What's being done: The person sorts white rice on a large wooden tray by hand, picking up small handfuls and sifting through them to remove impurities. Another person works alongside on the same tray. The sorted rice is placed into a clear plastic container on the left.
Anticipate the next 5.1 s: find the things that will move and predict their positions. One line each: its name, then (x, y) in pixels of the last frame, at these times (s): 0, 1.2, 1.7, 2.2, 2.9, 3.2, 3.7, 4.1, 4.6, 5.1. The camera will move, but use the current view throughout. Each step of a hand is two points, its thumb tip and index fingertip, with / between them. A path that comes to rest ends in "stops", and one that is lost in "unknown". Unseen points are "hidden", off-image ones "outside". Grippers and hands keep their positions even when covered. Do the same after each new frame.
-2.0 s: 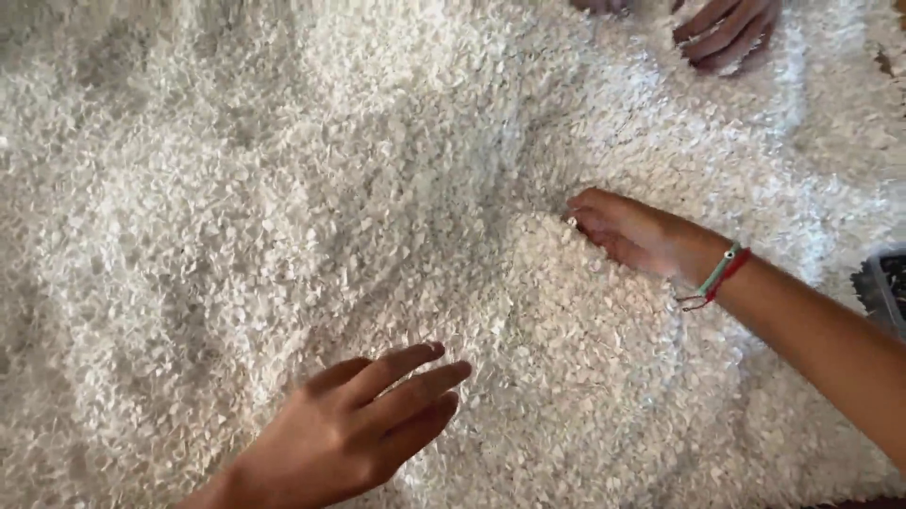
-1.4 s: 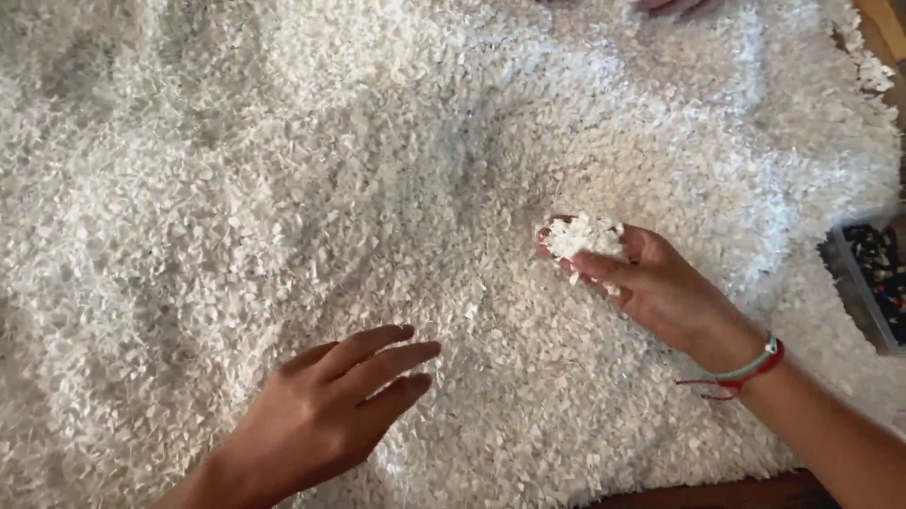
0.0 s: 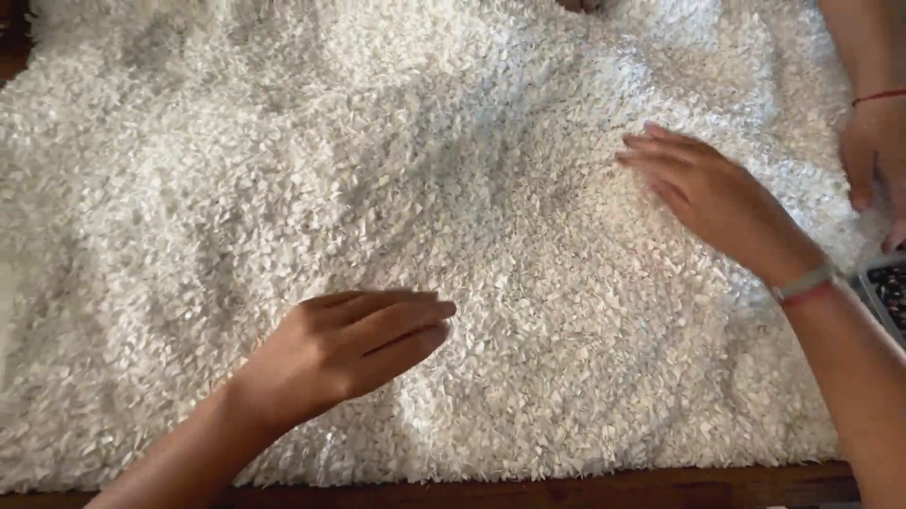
left hand: (426, 333)/(439, 335) (402, 298)/(454, 301) (420, 319)/(463, 321) (391, 286)/(429, 277) (330, 205)/(335, 217) (390, 267)/(370, 301) (450, 386)/(472, 371) (540, 367)/(534, 289) (586, 309)/(592, 256) (543, 297)/(544, 242)
right hand: (645, 187)/(620, 164) (567, 155)/(576, 167) (553, 227)/(567, 228) (556, 144)/(584, 172) (610, 244)/(590, 217) (475, 372)/(433, 332) (581, 252)/(558, 215) (680, 287)/(659, 252) (697, 276)/(677, 252) (693, 291)/(671, 263)

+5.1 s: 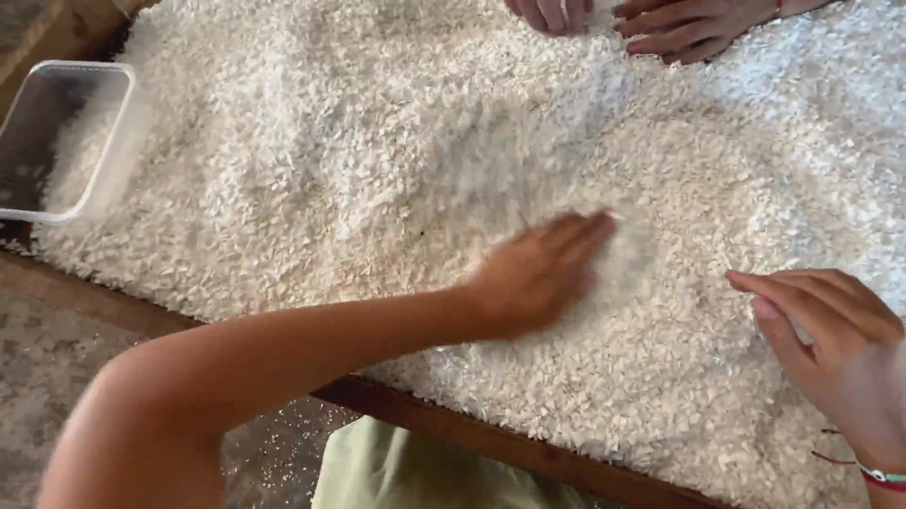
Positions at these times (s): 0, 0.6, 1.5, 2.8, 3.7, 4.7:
left hand: (593, 265)/(609, 217) (552, 348)/(587, 285) (675, 225)/(700, 199) (587, 254)/(560, 261) (445, 378)/(495, 363) (379, 63)/(409, 59)
right hand: (753, 308)/(737, 274) (754, 315)/(728, 277) (819, 320)/(773, 296) (808, 341)/(768, 310) (716, 305)/(715, 261) (803, 386)/(739, 300)

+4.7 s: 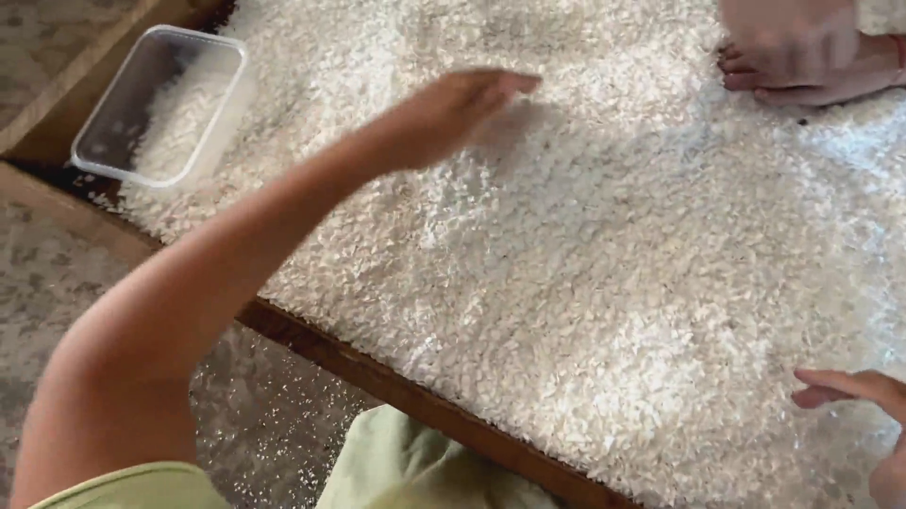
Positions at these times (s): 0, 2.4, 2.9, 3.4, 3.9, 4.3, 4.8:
left hand: (517, 84)/(535, 81) (550, 253)/(553, 240) (575, 283)/(584, 282) (578, 287)/(597, 286) (571, 327)/(560, 336) (564, 325)/(572, 332) (557, 323)/(563, 333)

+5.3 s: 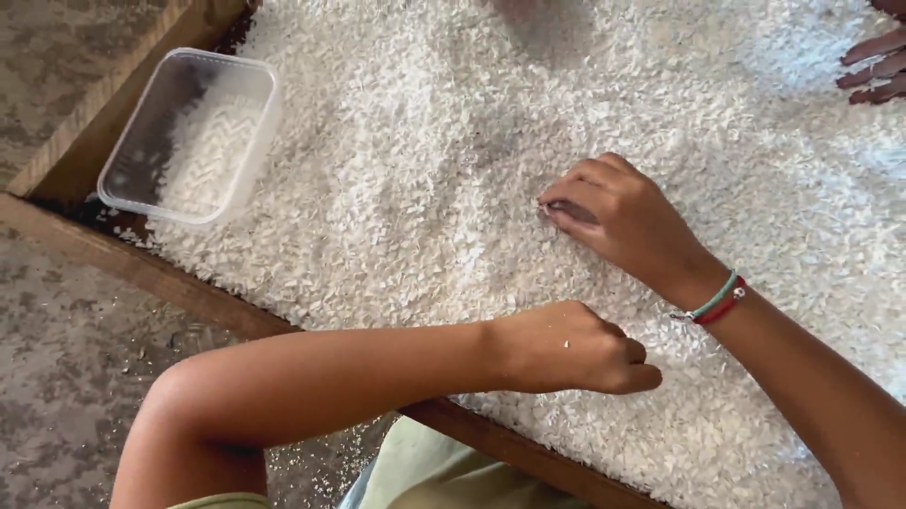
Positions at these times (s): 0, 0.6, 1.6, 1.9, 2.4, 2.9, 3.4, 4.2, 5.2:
small dark impurity: (541, 206) (709, 193) hidden hidden hidden hidden hidden hidden hidden
left hand: (616, 358)/(618, 375) (634, 185)/(639, 186) (677, 341)/(685, 306) (808, 401)/(790, 347) (750, 329)/(788, 362) (666, 176)/(636, 155) (591, 163)/(591, 163) (621, 386)/(639, 380) (718, 274)/(676, 269)
right hand: (548, 213)/(549, 203) (716, 212)/(707, 188) (762, 378)/(757, 359) (785, 389)/(747, 382) outside (627, 471)/(580, 451) (705, 234)/(682, 220) (677, 416)/(648, 373) (764, 398)/(739, 363)

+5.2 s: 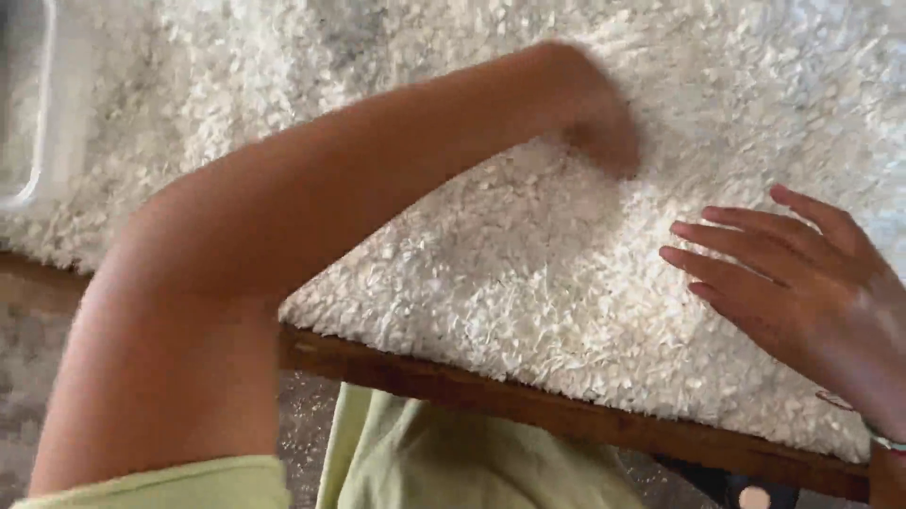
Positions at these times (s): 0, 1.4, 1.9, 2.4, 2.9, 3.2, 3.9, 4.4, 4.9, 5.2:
left hand: (650, 145)/(613, 149) (570, 170)/(553, 141) (566, 165)/(553, 145) (559, 162)/(547, 147) (557, 166)/(546, 145) (555, 169)/(546, 141) (558, 173)/(544, 140) (552, 188)/(536, 150) (590, 142)/(538, 125) (591, 94)/(562, 102)
right hand: (699, 278)/(666, 245) (721, 336)/(683, 296) (529, 75)/(502, 45) (515, 100)/(491, 65) (508, 88)/(503, 64) (503, 92)/(493, 70) outside/(695, 1) outside outside (784, 162)/(761, 119)

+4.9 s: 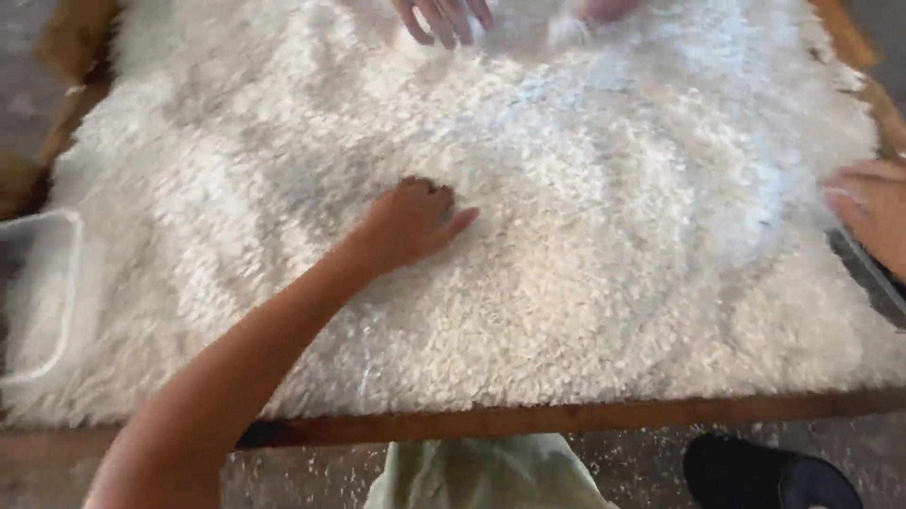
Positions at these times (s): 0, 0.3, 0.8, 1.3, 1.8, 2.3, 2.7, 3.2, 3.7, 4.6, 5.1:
handful of white rice: hidden hidden hidden hidden hidden (454, 229) (400, 237) (388, 260) hidden hidden hidden
left hand: (475, 212)/(441, 213) (461, 182)/(455, 194) (481, 304)/(460, 260) (390, 187)/(393, 197) (467, 170)/(444, 199) (471, 169)/(472, 176) (387, 182)/(419, 214) (365, 277)/(355, 274) (401, 300)/(431, 271) (380, 289)/(398, 258) (369, 281)/(374, 279)
right hand: (825, 192)/(823, 182) (584, 186)/(562, 167) (456, 220)/(409, 212) (532, 237)/(468, 224) (536, 247)/(503, 225) (509, 257)/(483, 238) (497, 262)/(474, 242) (500, 276)/(472, 255) (505, 260)/(488, 235) (452, 266)/(423, 223) (521, 298)/(489, 268)

